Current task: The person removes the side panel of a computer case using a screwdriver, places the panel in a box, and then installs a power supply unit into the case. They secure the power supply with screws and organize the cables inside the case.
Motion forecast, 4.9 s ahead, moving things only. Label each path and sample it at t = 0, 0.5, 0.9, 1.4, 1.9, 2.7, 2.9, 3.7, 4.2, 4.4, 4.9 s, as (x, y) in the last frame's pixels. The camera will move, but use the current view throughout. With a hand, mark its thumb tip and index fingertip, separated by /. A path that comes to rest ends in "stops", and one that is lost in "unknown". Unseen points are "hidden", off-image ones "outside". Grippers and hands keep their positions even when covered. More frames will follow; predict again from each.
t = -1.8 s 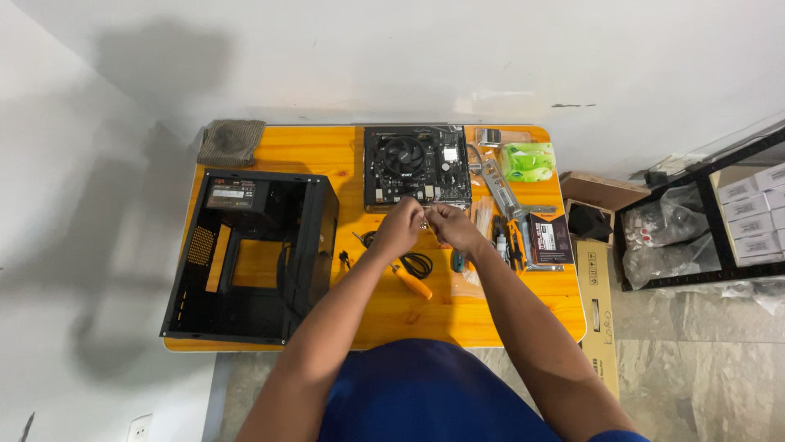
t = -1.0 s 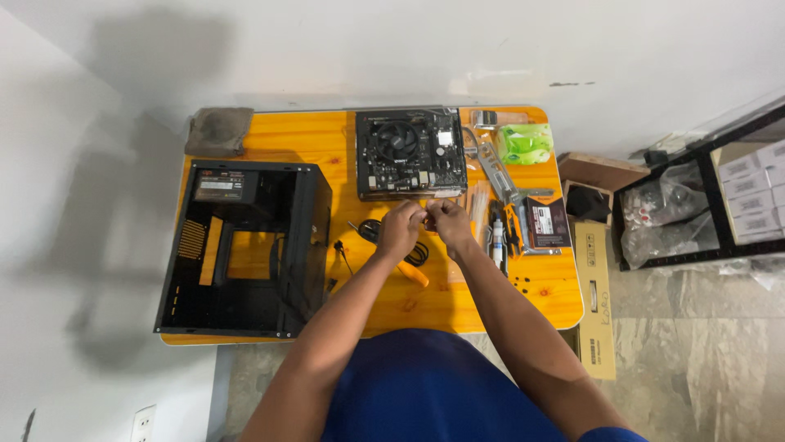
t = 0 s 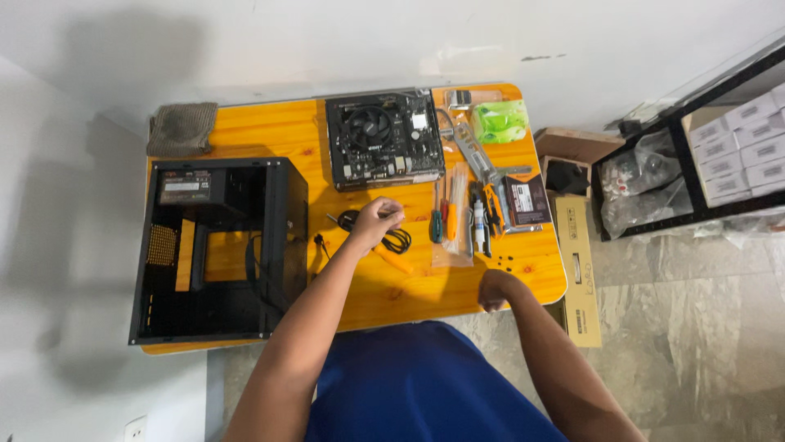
small clear plastic screw bag: (392, 214) (405, 218) (405, 219) (411, 216) (404, 208) (404, 219) (415, 218) (429, 230) (436, 231) (432, 227) (460, 246)
bunch of small black screws: hidden hidden hidden hidden hidden (417, 230) (424, 229) (444, 236) (452, 241) hidden hidden
left hand: (404, 211)/(402, 205) (416, 225)/(410, 204) (411, 229)/(410, 210) (405, 217)/(406, 207) (400, 209)/(402, 197) (406, 216)/(403, 211) (413, 222)/(411, 209) (425, 231)/(421, 222) (440, 233)/(437, 228) (444, 235)/(439, 234) (484, 247)/(473, 244)
right hand: (478, 308)/(481, 312) (443, 213)/(430, 222) (423, 196)/(397, 201) (421, 192)/(397, 198) (420, 185)/(394, 191) (426, 205)/(406, 205) (431, 203)/(414, 205) (439, 214)/(426, 218) (447, 216)/(436, 226) (460, 211)/(446, 229) (494, 234)/(493, 231)

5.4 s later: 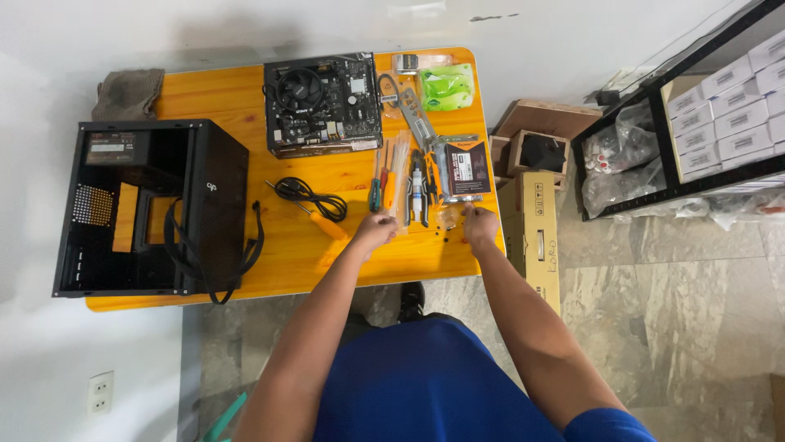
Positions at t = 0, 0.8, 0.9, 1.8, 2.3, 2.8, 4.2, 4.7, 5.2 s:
left hand: (404, 217)/(404, 220) (399, 218)/(402, 226) (397, 219)/(400, 227) (404, 230)/(407, 220) (405, 244)/(402, 220) (407, 245)/(404, 216) (396, 238)/(403, 223) (398, 231)/(403, 225) (398, 230)/(396, 225)
right hand: (462, 198)/(459, 211) (463, 224)/(466, 227) (461, 227)/(464, 229) (407, 234)/(400, 231) (409, 232)/(395, 226) (408, 227)/(399, 223) (416, 232)/(416, 231) (418, 228)/(419, 222) (413, 230)/(409, 228)

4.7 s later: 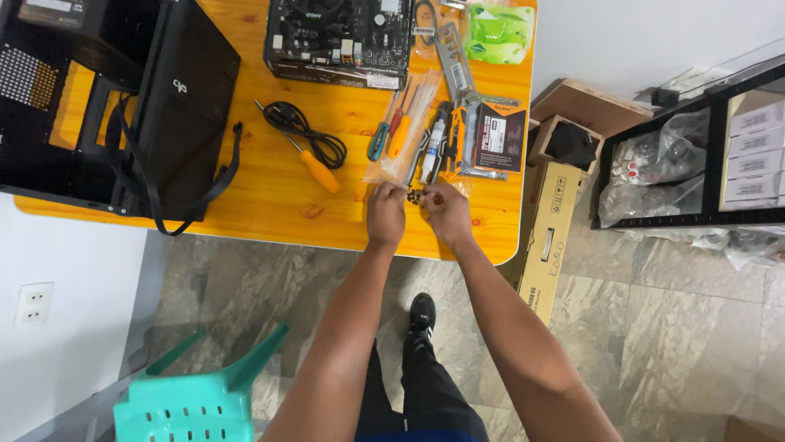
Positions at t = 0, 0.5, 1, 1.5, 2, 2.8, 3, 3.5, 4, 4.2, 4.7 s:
left hand: (401, 195)/(408, 190) (401, 194)/(401, 189) (404, 198)/(411, 188) (403, 196)/(405, 190) (391, 201)/(395, 193) (377, 183)/(386, 177) (379, 188)/(388, 183) (379, 199)/(387, 194) (360, 176)/(373, 172) (333, 153)/(348, 152) (165, 75)/(186, 84)
right hand: (424, 197)/(426, 191) (418, 199)/(414, 195) (423, 204)/(420, 197) (444, 186)/(442, 185) (421, 195)/(422, 193) (418, 191)/(416, 189) (415, 193)/(411, 187) (416, 183)/(420, 183) (366, 184)/(372, 179) (323, 178)/(330, 173) (164, 73)/(173, 73)

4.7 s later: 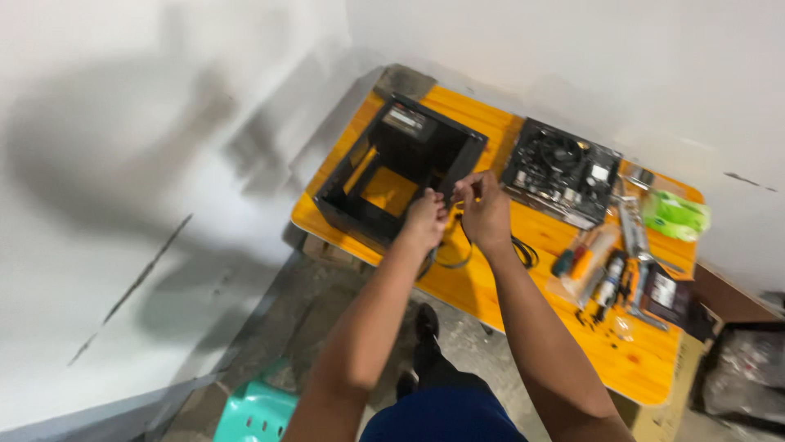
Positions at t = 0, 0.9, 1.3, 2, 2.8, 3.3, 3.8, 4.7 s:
black computer case: (402, 178) (417, 195) (445, 203) (453, 213) stops
left hand: (433, 176)/(445, 187) (386, 158)/(383, 152) (409, 178)/(404, 166) (402, 183)/(399, 174) (403, 189)/(399, 177) (406, 175)/(402, 160) (404, 179)/(400, 163) (404, 181)/(400, 163)
right hand: (462, 184)/(466, 185) (401, 185)/(405, 180) (418, 192)/(419, 191) (420, 202)/(420, 199) (405, 201)/(411, 202) (407, 203)/(408, 205) (416, 203)/(414, 200) (407, 207)/(410, 208)

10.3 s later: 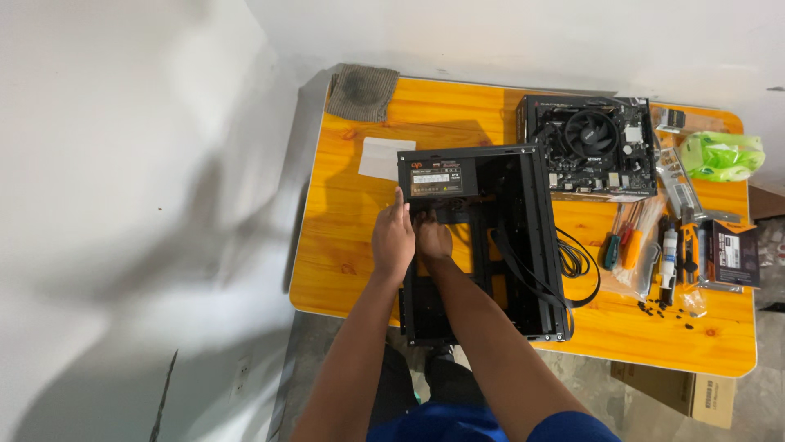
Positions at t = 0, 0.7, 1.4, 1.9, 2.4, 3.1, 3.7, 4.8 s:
left hand: (410, 209)/(398, 186) (412, 207)/(399, 188) (452, 188)/(463, 181) (456, 207)/(465, 198) (457, 210)/(462, 198) (435, 180)/(443, 180) (436, 189)/(444, 188) (435, 191)/(443, 189)
right hand: (415, 216)/(419, 217) (417, 218)/(422, 223) (455, 195)/(453, 185) (459, 213)/(455, 204) (463, 214)/(460, 208) (469, 235)/(467, 227) (479, 209)/(480, 207) (481, 208)/(480, 202)

